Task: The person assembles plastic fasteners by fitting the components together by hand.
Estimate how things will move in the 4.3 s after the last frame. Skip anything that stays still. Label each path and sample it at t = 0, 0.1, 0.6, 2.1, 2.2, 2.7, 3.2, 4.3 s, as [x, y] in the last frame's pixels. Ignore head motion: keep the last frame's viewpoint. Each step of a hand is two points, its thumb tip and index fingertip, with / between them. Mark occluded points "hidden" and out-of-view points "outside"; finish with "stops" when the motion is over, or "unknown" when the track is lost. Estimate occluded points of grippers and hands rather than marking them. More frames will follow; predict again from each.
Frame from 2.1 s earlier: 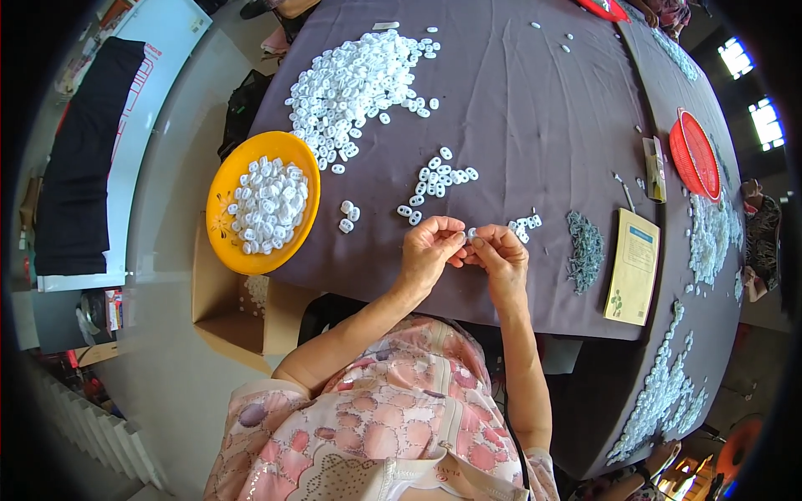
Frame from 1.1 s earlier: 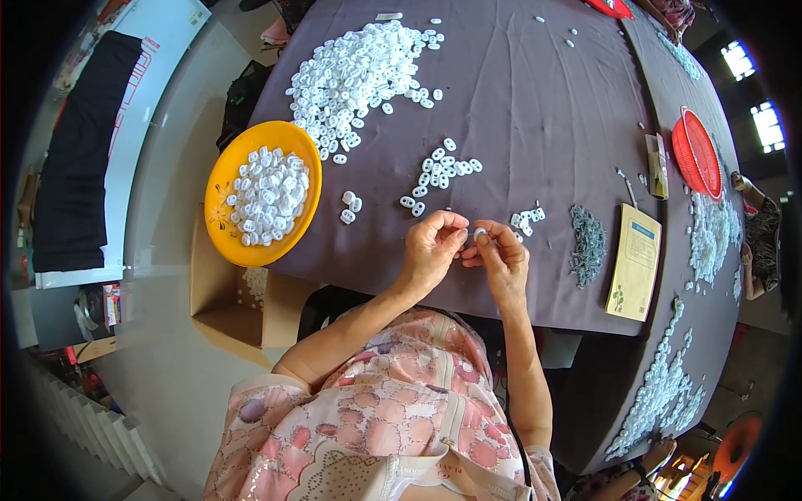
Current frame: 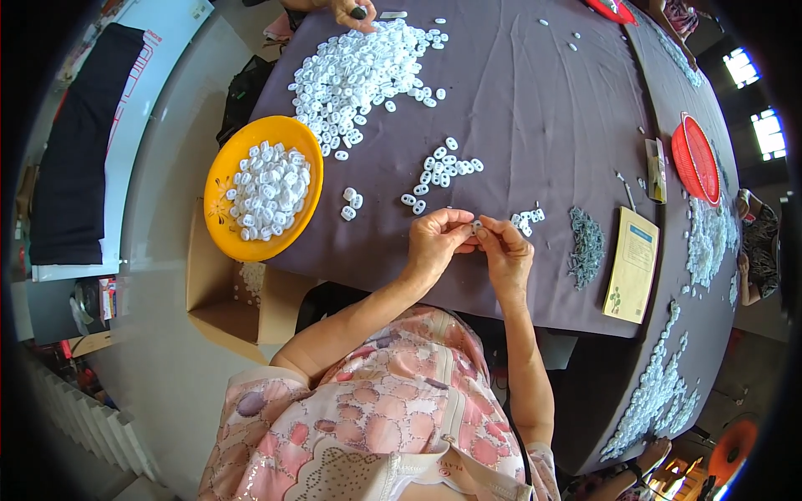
small white fastener insert: hidden hidden hidden hidden hidden [525, 148] [523, 180] [528, 179]
right hand: [480, 230]/[480, 221] [480, 231]/[481, 220] [480, 241]/[483, 221] [534, 219]/[537, 212] [539, 197]/[539, 189] [535, 144]/[523, 139] [517, 202]/[521, 181] [471, 241]/[475, 223]

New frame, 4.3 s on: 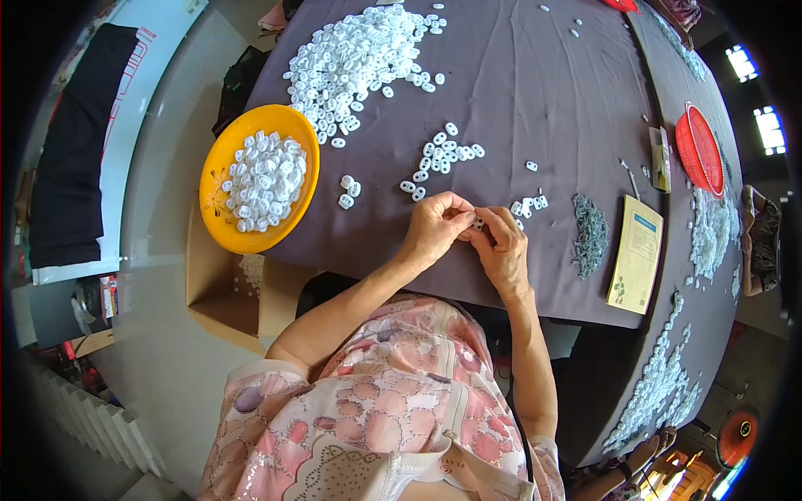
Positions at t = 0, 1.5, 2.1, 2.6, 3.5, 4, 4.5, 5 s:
white oval fastener shell: [477, 222] [473, 223] [458, 216] [322, 186] [344, 195] [356, 199] stops
small white fastener insert: [531, 165] [531, 165] [531, 165] [531, 165] [531, 165] [531, 165] [533, 166] [527, 182]
left hand: [471, 212]/[472, 212] [468, 212]/[470, 214] [449, 208]/[448, 206] [316, 183]/[319, 177] [369, 193]/[363, 187] [442, 142]/[439, 137] [526, 168]/[524, 167] [524, 176]/[520, 181]
right hand: [473, 229]/[477, 211] [475, 232]/[480, 214] [553, 224]/[555, 222] [556, 223]/[561, 224] [560, 229]/[562, 228] stops

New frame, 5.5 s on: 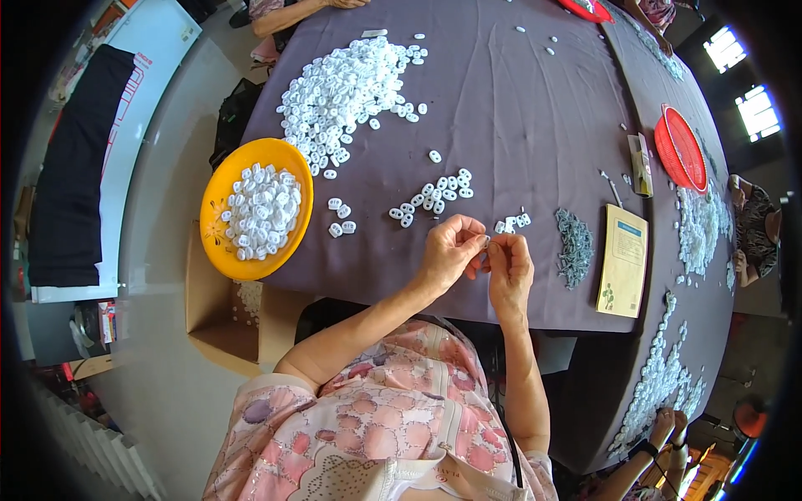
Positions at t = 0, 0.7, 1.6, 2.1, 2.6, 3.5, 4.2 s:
small white fastener insert: [486, 238] [483, 250] [484, 251] [471, 251] [444, 247] [394, 240] [423, 249]
white oval fastener shell: [406, 220] [406, 220] [406, 220] [406, 220] [406, 220] hidden [434, 239]
left hand: [484, 234]/[485, 236] [480, 245]/[483, 249] [480, 246]/[482, 249] [468, 244]/[472, 250] [460, 246]/[463, 251] [392, 236]/[397, 238] [422, 244]/[423, 248]
right hand: [493, 245]/[493, 245] [500, 247]/[497, 246] [492, 251]/[490, 251] [481, 251]/[477, 252] [470, 251]/[467, 252] [412, 237]/[417, 229] [441, 238]/[439, 230]

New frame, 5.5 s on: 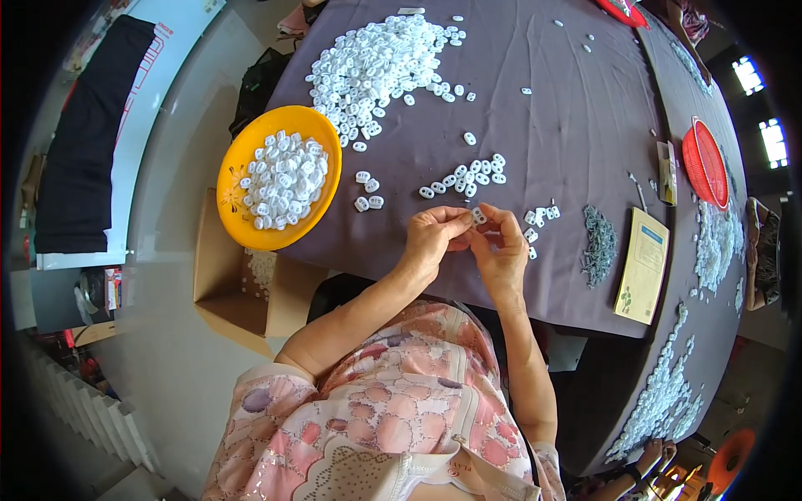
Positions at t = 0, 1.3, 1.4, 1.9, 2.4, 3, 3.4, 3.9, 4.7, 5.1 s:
white oval fastener shell: [477, 217] [490, 236] [489, 236] [485, 238] [483, 238] [441, 230] [394, 221] [376, 200] hidden hidden
left hand: [467, 213]/[473, 215] [483, 223]/[487, 232] [481, 224]/[485, 231] [477, 226]/[479, 235] [477, 228]/[478, 236] [432, 225]/[434, 231] [390, 216]/[391, 226] [382, 209]/[374, 201] [482, 107]/[482, 102] [517, 93]/[509, 92]
right hand: [471, 227]/[480, 208] [480, 239]/[487, 221] [480, 239]/[485, 222] [479, 241]/[482, 224] [477, 240]/[481, 225] [573, 254]/[572, 251] [584, 260]/[584, 258] [584, 264]/[583, 263] [561, 263]/[565, 258] [557, 260]/[561, 256]

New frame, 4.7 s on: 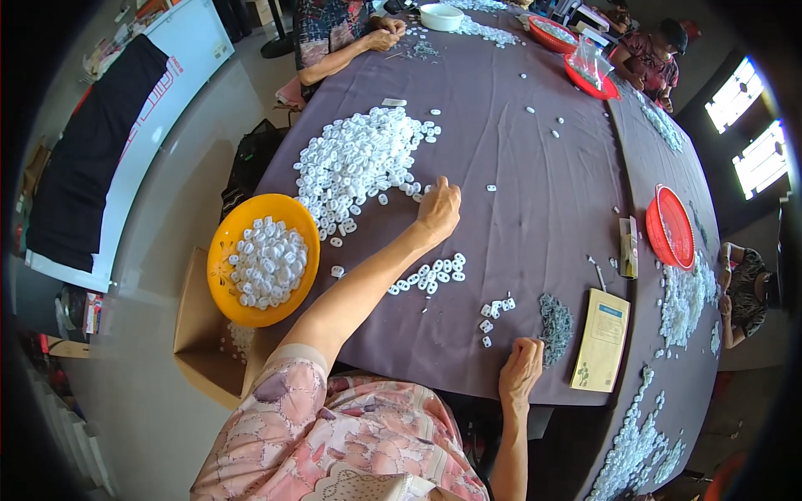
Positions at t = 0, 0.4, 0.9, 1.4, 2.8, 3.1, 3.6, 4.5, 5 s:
small white fastener insert: [491, 188] [491, 188] [501, 209] hidden [483, 265] stops
left hand: [451, 203]/[451, 197] [484, 187]/[477, 186] [497, 226]/[494, 221] [502, 249]/[496, 238] [444, 340]/[449, 333] [443, 342]/[448, 337] [447, 347]/[452, 342] stops
right hand: [519, 346]/[521, 342] [514, 344]/[518, 341] [516, 343]/[518, 341] [515, 342]/[518, 339] [460, 346]/[458, 340] [461, 351]/[466, 341] [459, 354]/[464, 346] [458, 353]/[461, 349] [455, 352]/[456, 349]

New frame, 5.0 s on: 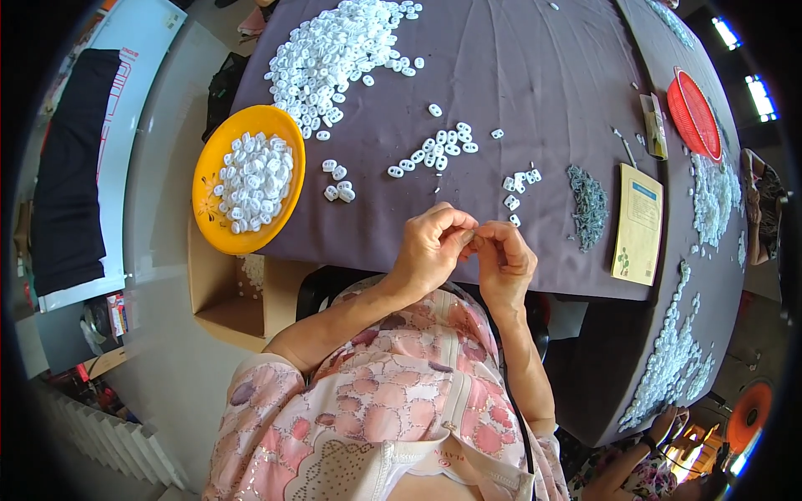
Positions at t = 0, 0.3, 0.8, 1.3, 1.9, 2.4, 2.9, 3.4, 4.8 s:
small white fastener insert: [475, 224] [474, 221] [474, 221] [472, 227] [467, 219] [460, 224] [460, 225] [429, 213] [465, 218]
white oval fastener shell: [441, 163] [441, 163] [441, 163] [441, 163] [441, 163] [441, 163] [441, 163] [443, 162] [479, 206]
left hand: [469, 229]/[471, 228] [468, 217]/[472, 215] [468, 219]/[470, 215] [468, 225]/[468, 226] [464, 216]/[464, 216] [460, 222]/[463, 217] [458, 222]/[459, 222] [424, 211]/[429, 211] [460, 212]/[462, 211]
right hand: [481, 238]/[481, 233] [481, 227]/[484, 220] [480, 229]/[480, 226] [480, 234]/[478, 232] [479, 235]/[478, 227] [519, 232]/[520, 226] [521, 221]/[522, 215] [447, 169]/[456, 165] [485, 210]/[483, 201]

